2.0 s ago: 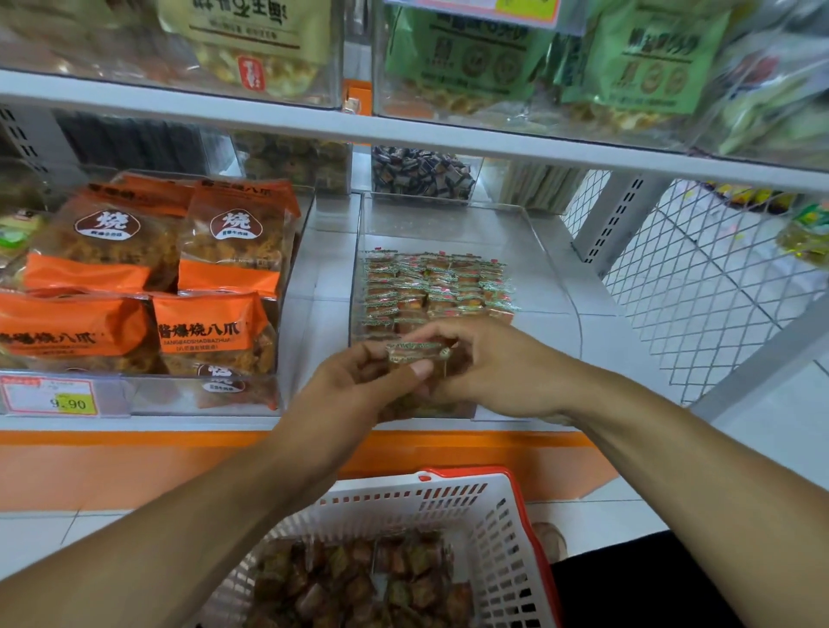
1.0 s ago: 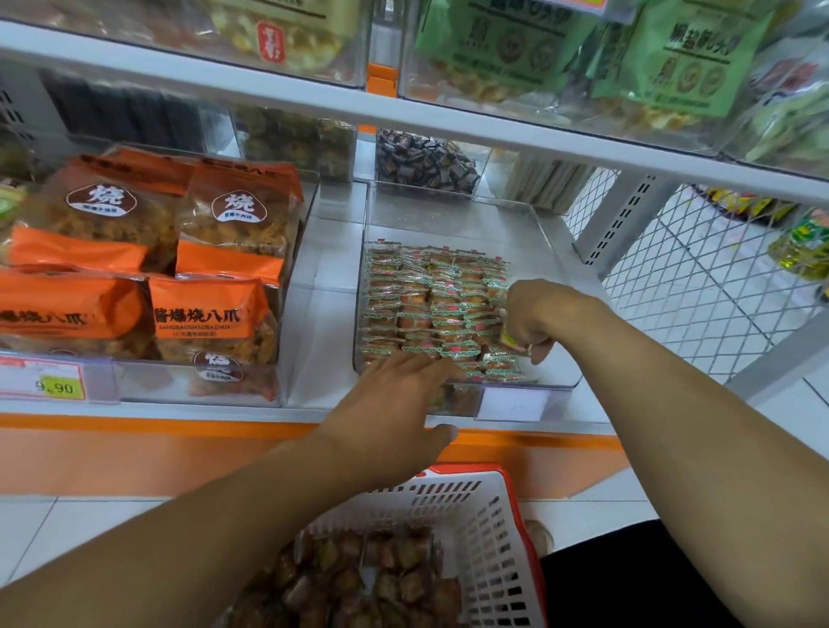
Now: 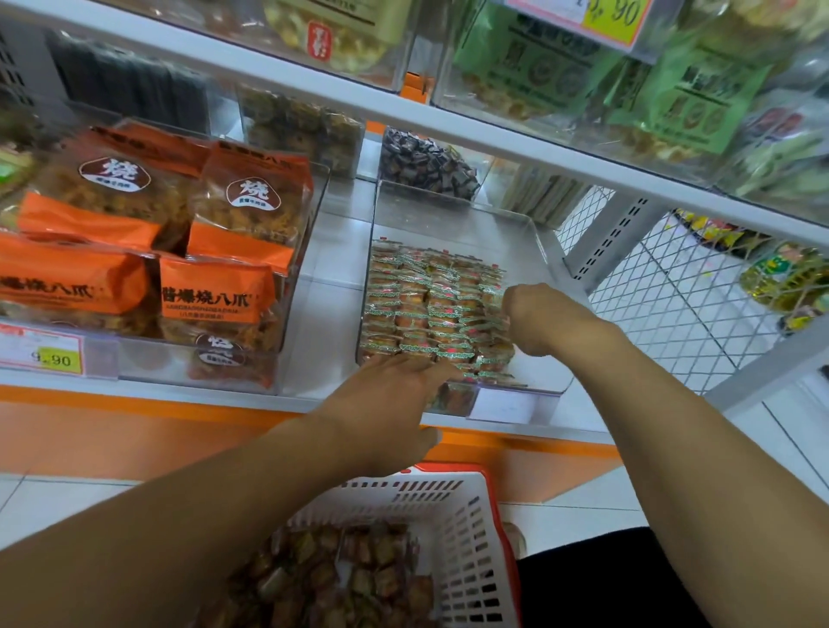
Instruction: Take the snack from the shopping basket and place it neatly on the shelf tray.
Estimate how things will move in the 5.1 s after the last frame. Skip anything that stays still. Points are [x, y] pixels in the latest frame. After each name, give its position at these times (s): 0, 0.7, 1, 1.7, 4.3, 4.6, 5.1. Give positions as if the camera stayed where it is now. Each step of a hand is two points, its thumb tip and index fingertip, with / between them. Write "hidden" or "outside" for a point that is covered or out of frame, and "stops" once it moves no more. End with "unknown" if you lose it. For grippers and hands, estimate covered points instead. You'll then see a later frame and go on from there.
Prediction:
handful of wrapped snack cakes: hidden hidden hidden hidden [380, 473] [383, 418] [382, 402]
left hand: [445, 427]/[467, 362] [449, 448]/[468, 361] [448, 451]/[468, 364] [376, 510]/[388, 490] [373, 440]/[387, 439] [411, 410]/[420, 384] [418, 368]/[407, 364]
right hand: [532, 330]/[523, 331] [512, 374]/[502, 373] [511, 365]/[512, 375] [448, 474]/[446, 485] [380, 450]/[389, 369] [445, 380]/[430, 326] [450, 385]/[431, 354]

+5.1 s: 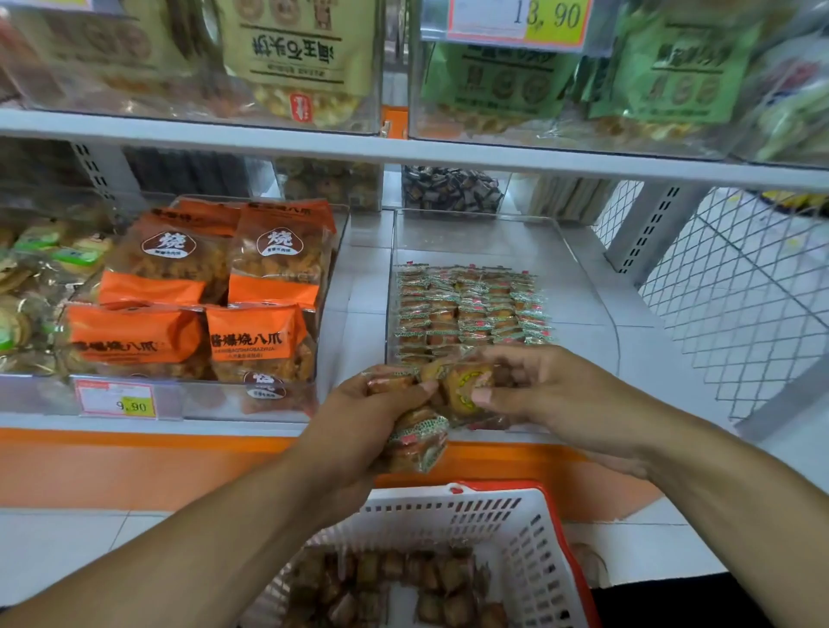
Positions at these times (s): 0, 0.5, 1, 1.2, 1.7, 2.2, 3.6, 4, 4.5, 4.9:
handful of wrapped snack cakes: [409, 421] [430, 393] [435, 398] [434, 400] [432, 397] [415, 381] [442, 362] [443, 368] [443, 374] [445, 377]
wrapped snack cake with yellow label: [469, 388] [562, 321] [547, 362] [547, 367] hidden hidden hidden hidden hidden hidden
wrapped snack cake with yellow label: hidden [454, 352] [461, 361] [460, 363] [456, 359] [474, 317] [555, 378] stops
left hand: [438, 384]/[433, 382] [443, 365]/[434, 358] [451, 367]/[443, 358] [450, 368]/[443, 356] [448, 365]/[441, 356] [421, 336]/[422, 340] [454, 355]/[451, 353] [462, 363]/[450, 367] [465, 372]/[455, 374] [461, 381]/[441, 369]
right hand: [473, 398]/[451, 369] [557, 326]/[569, 301] [554, 344]/[548, 325] [552, 353]/[550, 339] [556, 359]/[536, 327] [471, 327]/[471, 321] [566, 367]/[565, 364] [572, 361]/[555, 363] [587, 369]/[582, 376] [563, 339]/[549, 344]

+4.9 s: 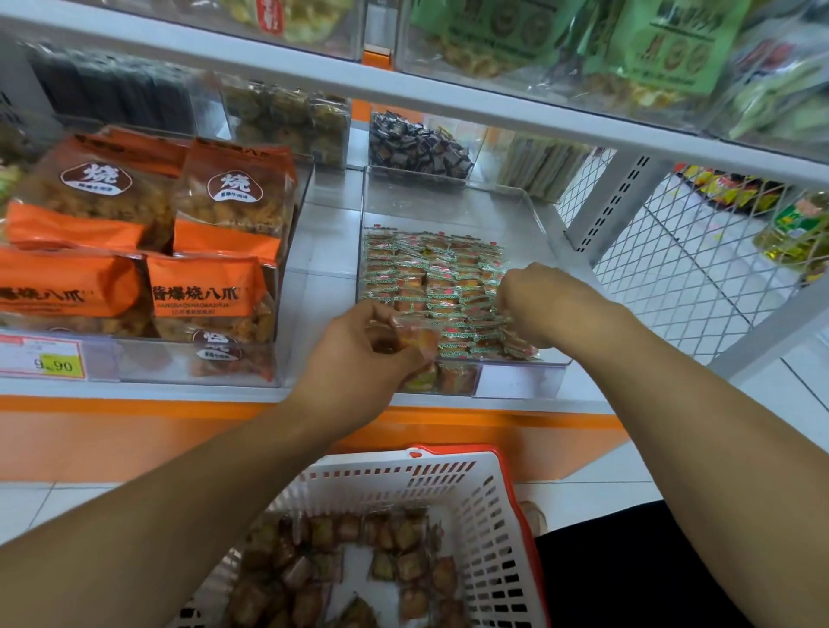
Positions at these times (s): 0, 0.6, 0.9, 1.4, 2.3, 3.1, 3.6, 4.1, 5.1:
handful of wrapped snack cakes: [412, 342] [399, 288] [394, 236] [384, 225] stops
handful of wrapped snack cakes: hidden hidden hidden hidden hidden hidden outside [343, 572] [344, 348]
left hand: [431, 344]/[410, 332] [422, 310]/[412, 277] [437, 367]/[445, 311] [425, 379]/[448, 336] [269, 622]/[276, 593] outside/[332, 603] outside/[330, 616] [368, 537]/[379, 551] [408, 333]/[407, 314]
right hand: [528, 308]/[514, 313] [409, 287]/[399, 270] [392, 230]/[399, 228] [389, 217]/[412, 209] [336, 526]/[338, 520] [333, 624]/outside [341, 618]/[342, 597] [384, 551]/[364, 536] [409, 259]/[400, 244]

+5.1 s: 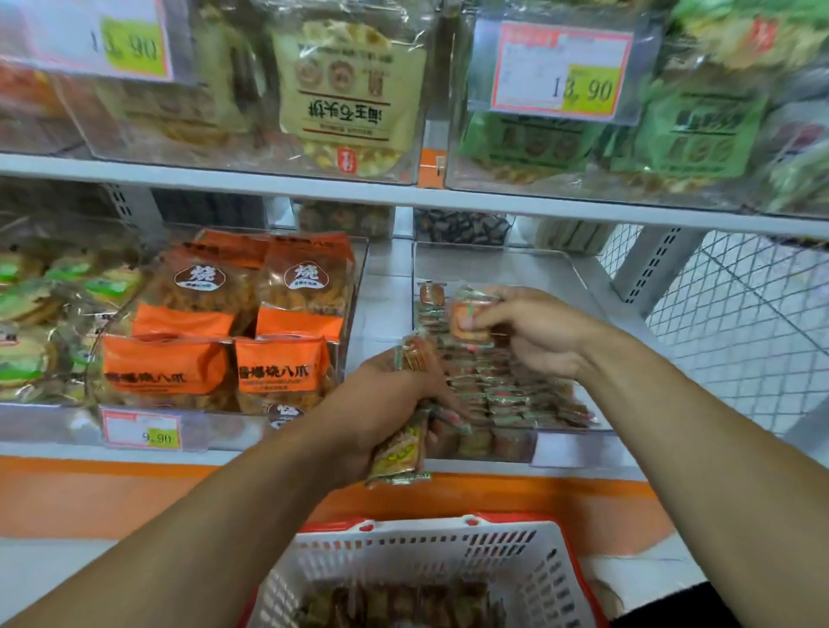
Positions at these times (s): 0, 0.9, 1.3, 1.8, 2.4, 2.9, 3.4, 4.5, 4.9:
handful of wrapped snack cakes: [404, 421] [416, 405] [414, 406] [411, 409] [408, 439] [407, 445] [402, 452] [419, 428] [431, 425]
wrapped orange snack cake: [470, 320] [433, 302] [433, 291] [430, 296] [439, 303] [439, 303] [439, 303] hidden hidden
wrapped brown snack cake: hidden hidden hidden hidden [508, 353] [479, 402] [467, 385] [442, 313] [436, 313]
left hand: [464, 407]/[461, 387] [448, 376]/[447, 359] [448, 380]/[447, 359] [453, 386]/[451, 367] [479, 413]/[468, 364] [425, 331]/[469, 356] [445, 339]/[493, 406] [421, 315]/[432, 332] [422, 317]/[433, 331]
right hand: [460, 331]/[449, 315] [426, 338]/[427, 291] [422, 313]/[433, 271] [438, 303]/[459, 265] [499, 338]/[479, 327] [483, 397]/[445, 380] [469, 372]/[444, 364] [424, 321]/[443, 297] [426, 329]/[459, 281]

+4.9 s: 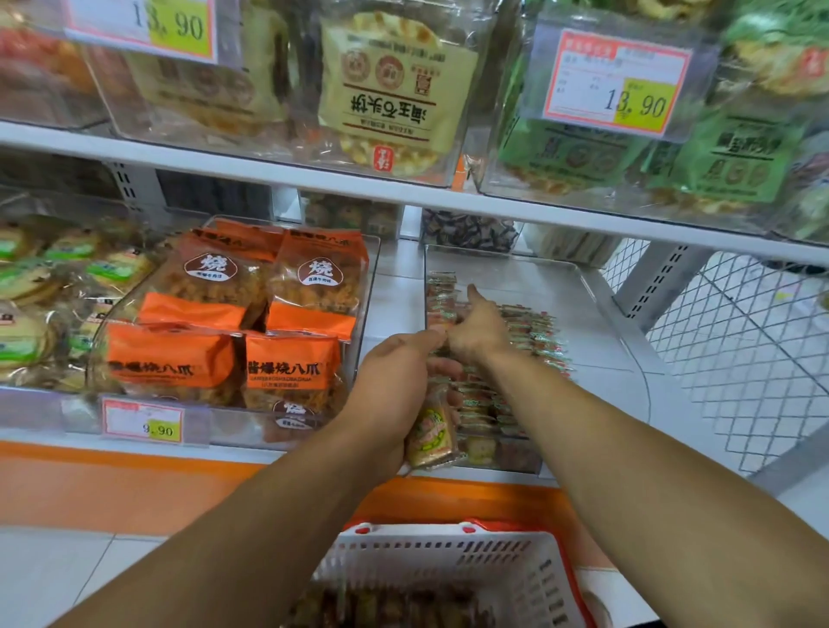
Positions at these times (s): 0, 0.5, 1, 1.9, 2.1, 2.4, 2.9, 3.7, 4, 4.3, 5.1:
handful of wrapped snack cakes: [431, 430] [441, 334] stops
handful of wrapped snack cakes: hidden hidden hidden hidden hidden hidden hidden outside [394, 620] [418, 537] [444, 452]
wrapped snack cake with yellow label: hidden hidden hidden hidden hidden hidden hidden outside [454, 582] [511, 475] [492, 410]
wrapped orange snack cake: hidden hidden hidden hidden hidden hidden hidden hidden outside [578, 540] [557, 484]
left hand: [441, 322]/[449, 337] [442, 352]/[446, 371] outside outside outside outside outside outside [423, 602]/[443, 598] [452, 506]/[473, 509] [464, 412]/[465, 391]
right hand: [434, 333]/[469, 286] [491, 363]/[478, 349] outside outside outside outside outside outside [451, 603]/[441, 576] [512, 492]/[480, 473] [501, 411]/[469, 429]

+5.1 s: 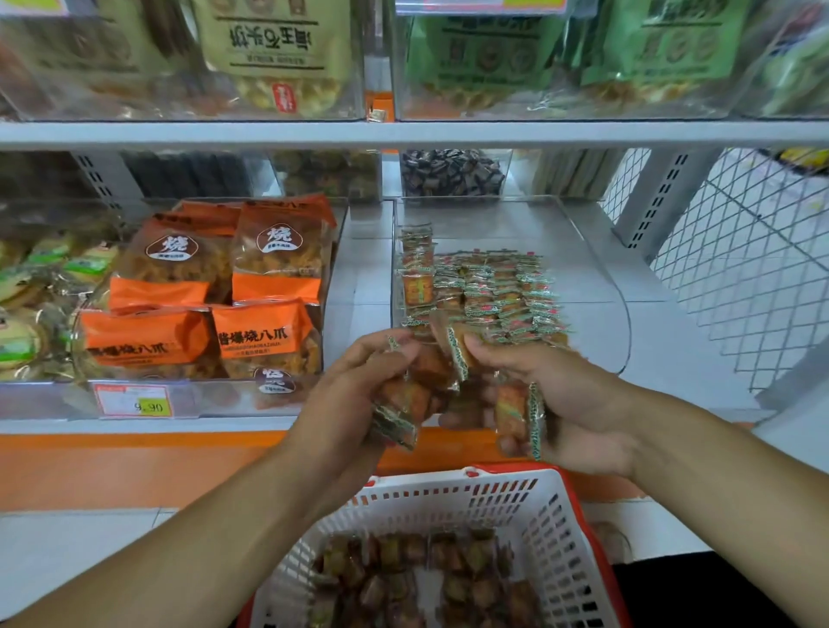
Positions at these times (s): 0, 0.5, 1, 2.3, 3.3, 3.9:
handful of wrapped snack cakes: [404, 395] [403, 379] [406, 361] [441, 420] [431, 403] [385, 340]
wrapped snack cake with yellow label: [449, 350] [446, 333] [457, 287] [421, 318] hidden hidden
wrapped orange snack cake: [518, 413] [509, 384] [443, 346] [443, 346] [417, 317] hidden
left hand: [418, 353]/[424, 335] [429, 340]/[427, 311] [418, 323]/[405, 297] [464, 376]/[457, 354] [448, 355]/[442, 338] [357, 277]/[372, 262]
right hand: [455, 348]/[431, 372] [443, 331]/[432, 348] [442, 298]/[448, 270] [422, 321]/[428, 287] [418, 324]/[433, 302] [393, 343]/[370, 333]

